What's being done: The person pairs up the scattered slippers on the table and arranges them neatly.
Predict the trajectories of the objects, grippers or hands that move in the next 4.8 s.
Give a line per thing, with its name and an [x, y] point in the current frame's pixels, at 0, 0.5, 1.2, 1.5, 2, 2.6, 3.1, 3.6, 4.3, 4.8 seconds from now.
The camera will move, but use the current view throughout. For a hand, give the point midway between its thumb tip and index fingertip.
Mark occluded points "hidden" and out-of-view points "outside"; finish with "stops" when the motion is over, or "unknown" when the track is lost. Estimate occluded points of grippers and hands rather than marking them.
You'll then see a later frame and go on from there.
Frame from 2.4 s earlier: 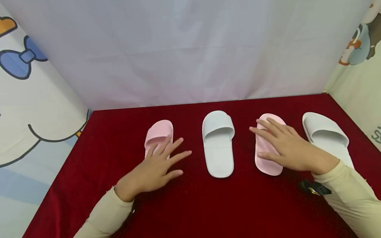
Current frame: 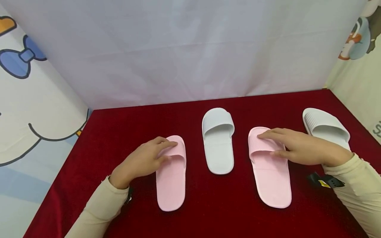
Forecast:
pink slipper: [171, 173] [182, 176] [189, 180] [194, 183] [196, 185] [191, 185] [170, 178] [157, 172] [157, 149] [156, 142]
pink slipper: [270, 167] [264, 171] [253, 175] [249, 180] [241, 185] [229, 186] [208, 179] [191, 170] [187, 146] [186, 139]
left hand: [172, 148] [181, 151] [189, 155] [193, 158] [196, 161] [194, 161] [174, 155] [160, 149] [158, 130] [159, 124]
right hand: [259, 144] [253, 147] [243, 150] [237, 155] [231, 160] [220, 161] [198, 155] [182, 149] [178, 129] [178, 124]

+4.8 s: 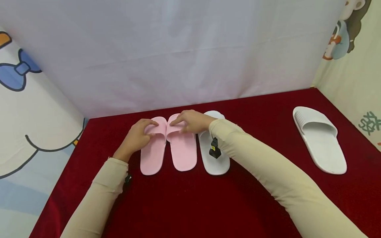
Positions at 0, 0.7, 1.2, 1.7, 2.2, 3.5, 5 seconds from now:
white slipper: [214, 143] [214, 143] [214, 143] [214, 143] [214, 143] [216, 142] [217, 163]
white slipper: [320, 139] [320, 139] [320, 139] [320, 139] [320, 139] [321, 140] [321, 148]
left hand: [156, 129] [159, 130] [169, 141] [187, 153] [206, 141] [218, 130] [215, 144]
right hand: [174, 128] [175, 129] [188, 141] [205, 152] [243, 129] [301, 117] [303, 127]

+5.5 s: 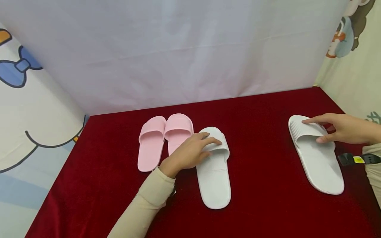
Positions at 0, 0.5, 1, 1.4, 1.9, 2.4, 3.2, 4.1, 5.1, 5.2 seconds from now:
white slipper: [316, 154] [299, 160] [290, 162] [281, 163] [272, 167] [264, 168] [256, 169] [251, 170] [250, 166] [250, 164]
right hand: [301, 132] [286, 138] [276, 139] [267, 141] [258, 143] [250, 145] [242, 145] [237, 145] [236, 140] [236, 140]

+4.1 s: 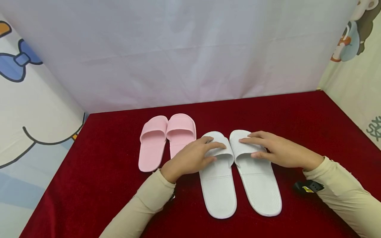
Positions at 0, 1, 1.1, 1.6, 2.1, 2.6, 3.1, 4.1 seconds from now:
white slipper: [217, 175] [216, 169] [216, 167] [213, 163] [214, 157] [213, 149] [212, 149] [212, 143]
white slipper: [256, 173] [255, 168] [255, 167] [253, 162] [251, 157] [250, 148] [248, 149] [248, 143]
left hand: [216, 151] [217, 144] [216, 143] [214, 140] [215, 136] [214, 130] [212, 131] [213, 126]

